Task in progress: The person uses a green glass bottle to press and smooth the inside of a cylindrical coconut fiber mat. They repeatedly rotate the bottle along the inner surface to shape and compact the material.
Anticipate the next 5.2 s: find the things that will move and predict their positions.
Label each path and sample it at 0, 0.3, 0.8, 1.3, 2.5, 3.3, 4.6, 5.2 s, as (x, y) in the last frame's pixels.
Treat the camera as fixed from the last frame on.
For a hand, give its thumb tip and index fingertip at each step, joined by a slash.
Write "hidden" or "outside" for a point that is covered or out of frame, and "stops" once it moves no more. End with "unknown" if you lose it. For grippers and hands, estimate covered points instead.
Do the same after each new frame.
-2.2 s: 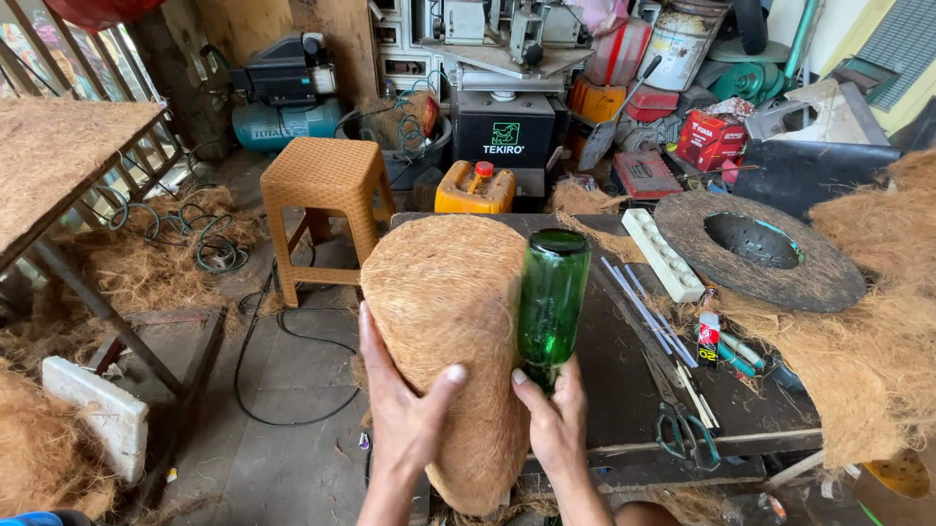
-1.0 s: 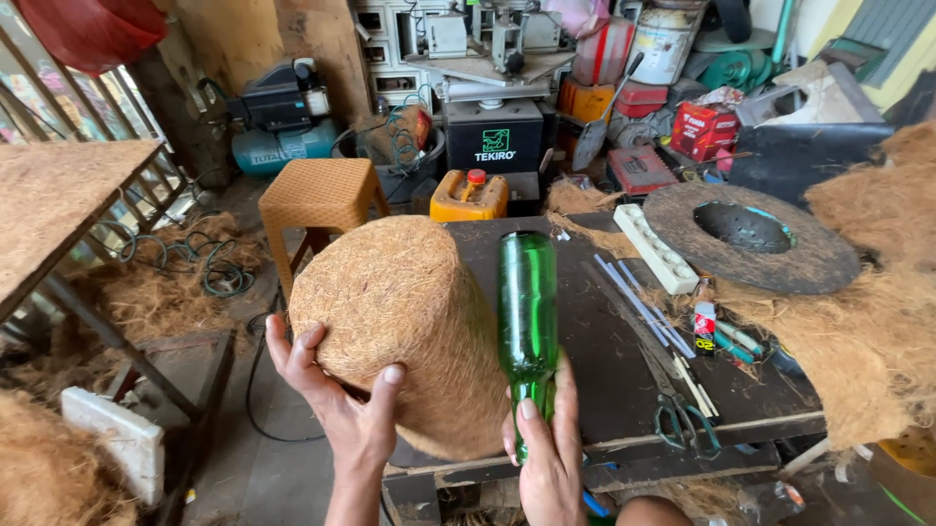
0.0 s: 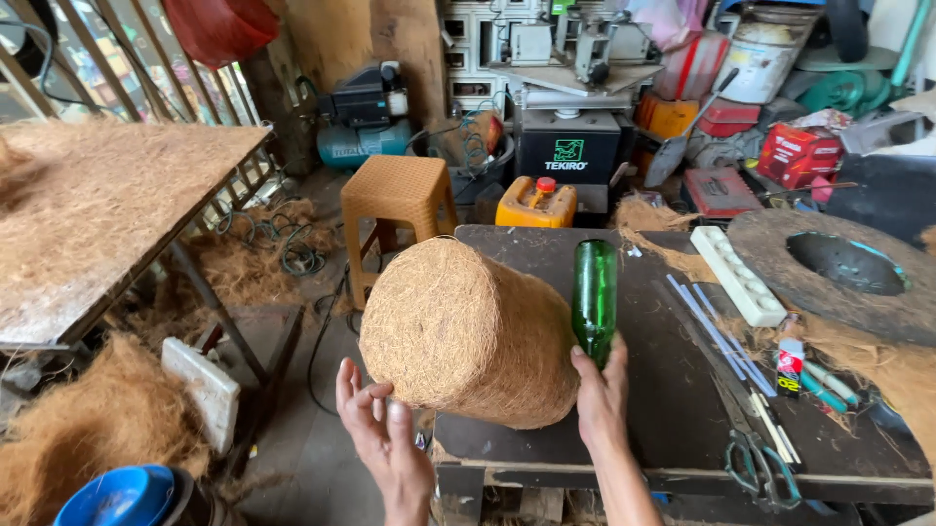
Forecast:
coconut fiber pot: (468, 333) (452, 345) (519, 330) (528, 312) (511, 354) (536, 428) (499, 417) (505, 408)
green glass bottle: (594, 300) (609, 276) (663, 275) (475, 400) (544, 472) (508, 394) hidden (513, 406)
left hand: (396, 407)/(391, 387) (346, 411)/(319, 390) (393, 382)/(410, 360) (447, 376)/(443, 366) (459, 460)/(457, 437) (455, 421)/(457, 409) (441, 417)/(435, 389) (438, 430)/(435, 382)
right hand: (577, 353)/(607, 324) (580, 336)/(606, 305) (612, 362)/(680, 306) (522, 469)/(536, 396) outside/(593, 494) (502, 407)/(521, 375) (510, 398)/(509, 407) (492, 408)/(512, 403)

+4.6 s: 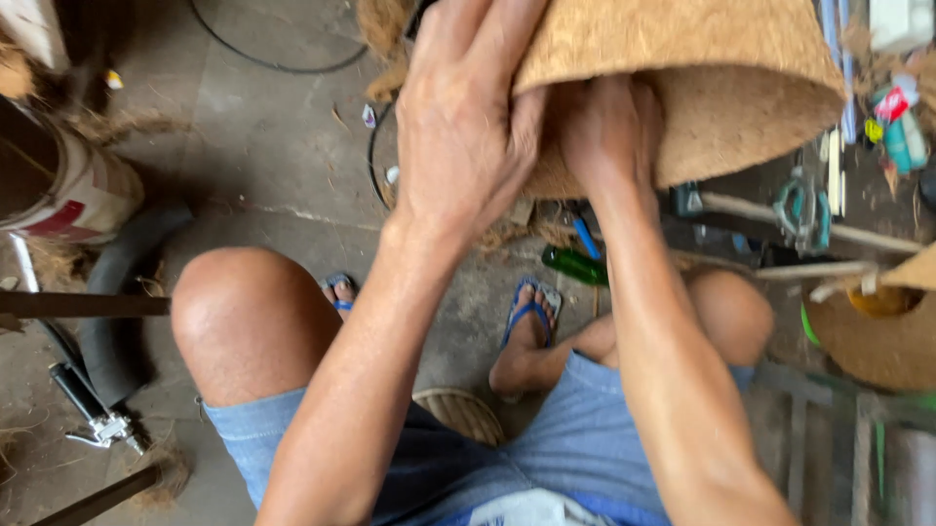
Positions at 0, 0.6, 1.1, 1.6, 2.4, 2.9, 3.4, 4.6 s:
coconut fiber pot: (673, 73) (661, 68) (628, 60) (643, 54) (659, 54) (656, 46) (691, 80) (625, 16)
green glass bottle: hidden (579, 94) (630, 35) (576, 55) (571, 62) hidden hidden (567, 50)
left hand: (534, 54)/outside (499, 89)/outside (453, 68)/outside (465, 85)/outside (476, 94)/(469, 1) (471, 96)/outside (612, 43)/(577, 22) (496, 38)/outside
right hand: (589, 78)/(576, 93) (551, 88)/(573, 91) (604, 28)/(616, 67) (566, 69)/(600, 37) (553, 63)/(572, 65) (586, 41)/(588, 81) (571, 66)/(578, 61) (551, 57)/(567, 50)

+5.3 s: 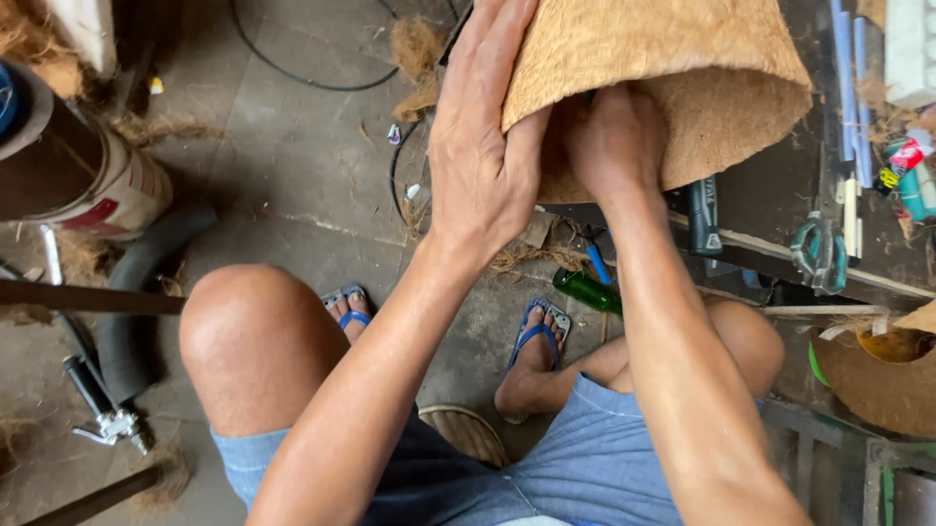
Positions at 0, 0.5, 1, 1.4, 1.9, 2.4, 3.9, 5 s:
coconut fiber pot: (651, 73) (646, 69) (669, 63) (641, 103) (646, 85) (668, 93) (726, 86) (711, 76)
green glass bottle: hidden hidden (613, 89) (670, 81) (637, 82) (616, 92) hidden (614, 85)
left hand: (536, 90)/(520, 3) (539, 95)/(517, 6) (537, 103)/outside (573, 66)/(574, 40) (523, 97)/(538, 3) (531, 87)/(538, 21) (674, 126)/outside (598, 60)/outside
right hand: (595, 123)/(585, 119) (590, 87)/(592, 107) (595, 93)/(598, 85) (685, 88)/(672, 78) (615, 85)/(637, 90) (599, 89)/(642, 67) (585, 96)/(585, 107) (599, 88)/(620, 74)

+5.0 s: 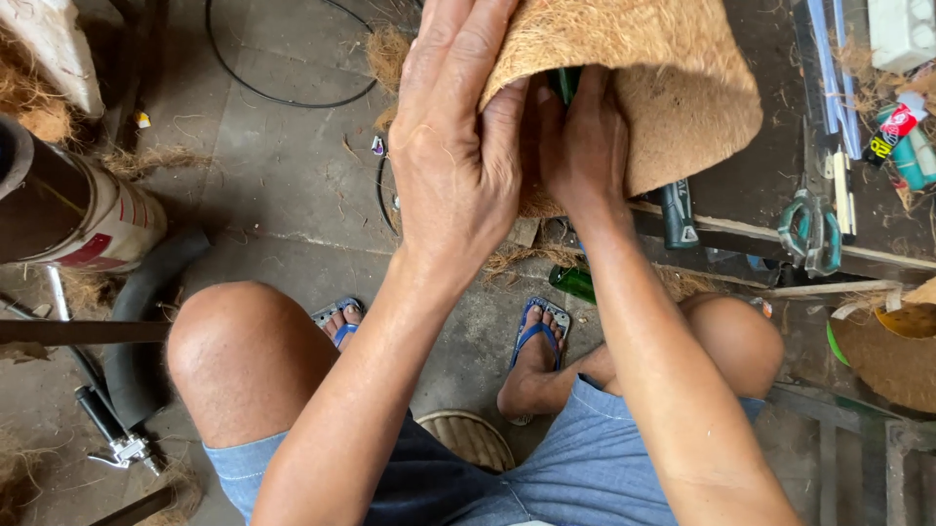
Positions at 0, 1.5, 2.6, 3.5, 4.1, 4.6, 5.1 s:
coconut fiber pot: (622, 73) (638, 83) (580, 83) (581, 79) (638, 110) (602, 145) (623, 121)
green glass bottle: (566, 82) hidden (547, 94) hidden hidden (583, 67) (574, 103)
left hand: (506, 67)/outside (541, 96)/(539, 9) (439, 106)/(415, 26) (445, 118)/(419, 36) (514, 136)/(487, 92) (560, 66)/(534, 71) (513, 109)/(529, 40)
right hand: (551, 86)/(571, 70) (555, 96)/(564, 97) (531, 99)/(547, 80) (554, 98)/(551, 94) (532, 102)/(534, 114) (576, 63)/(564, 62) (562, 102)/(576, 90)

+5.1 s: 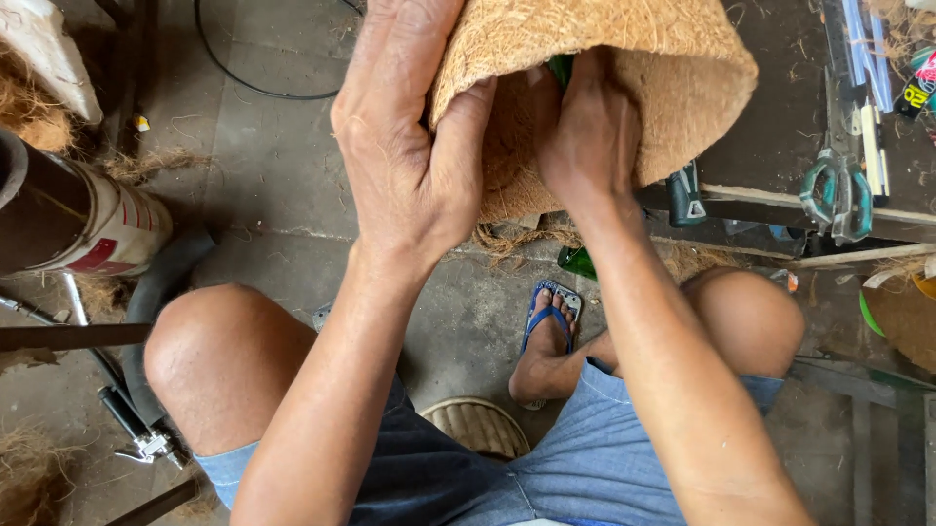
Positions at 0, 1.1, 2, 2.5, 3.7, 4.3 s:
coconut fiber pot: (592, 73) (598, 47) (588, 34) (571, 49) (582, 43) (586, 30)
green glass bottle: (560, 67) (557, 44) hidden hidden (543, 38) (528, 43)
left hand: (467, 70)/outside (519, 36)/(452, 27) (526, 52)/outside (442, 57)/outside (442, 59)/outside (445, 62)/outside
right hand: (546, 67)/(562, 52) (543, 53)/(564, 21) (537, 52)/(534, 76) unknown

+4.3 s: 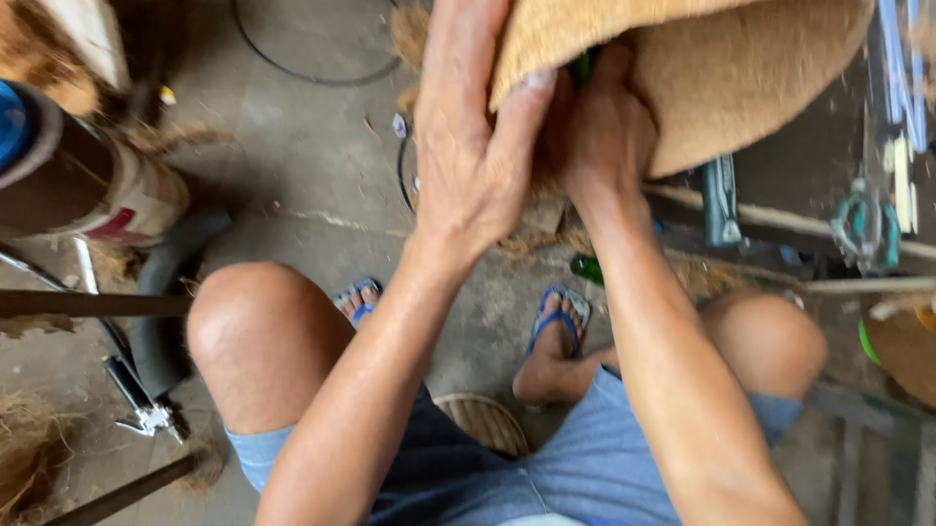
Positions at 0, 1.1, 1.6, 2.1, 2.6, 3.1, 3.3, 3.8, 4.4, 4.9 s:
coconut fiber pot: (680, 66) (621, 77) (671, 67) (716, 71) (716, 72) (679, 73) (648, 78) (597, 54) (617, 46) (663, 59)
green glass bottle: (584, 64) (721, 1) (610, 36) hidden hidden hidden (616, 34) (642, 26) (577, 82) (586, 73)
left hand: (534, 83)/outside (499, 99)/(467, 6) (542, 41)/(519, 20) (675, 44)/(591, 44) (650, 33)/(575, 38) (621, 41)/(560, 21) (551, 47)/outside (466, 100)/outside (491, 105)/(449, 2) (546, 65)/outside
right hand: (571, 73)/(589, 81) outside/(679, 0) (601, 72)/(614, 74) (593, 71)/(582, 93) (580, 84)/(567, 119) (575, 75)/(583, 77) (604, 49)/(621, 66) (618, 20)/(631, 62) (565, 83)/(577, 97) (585, 61)/(594, 60)

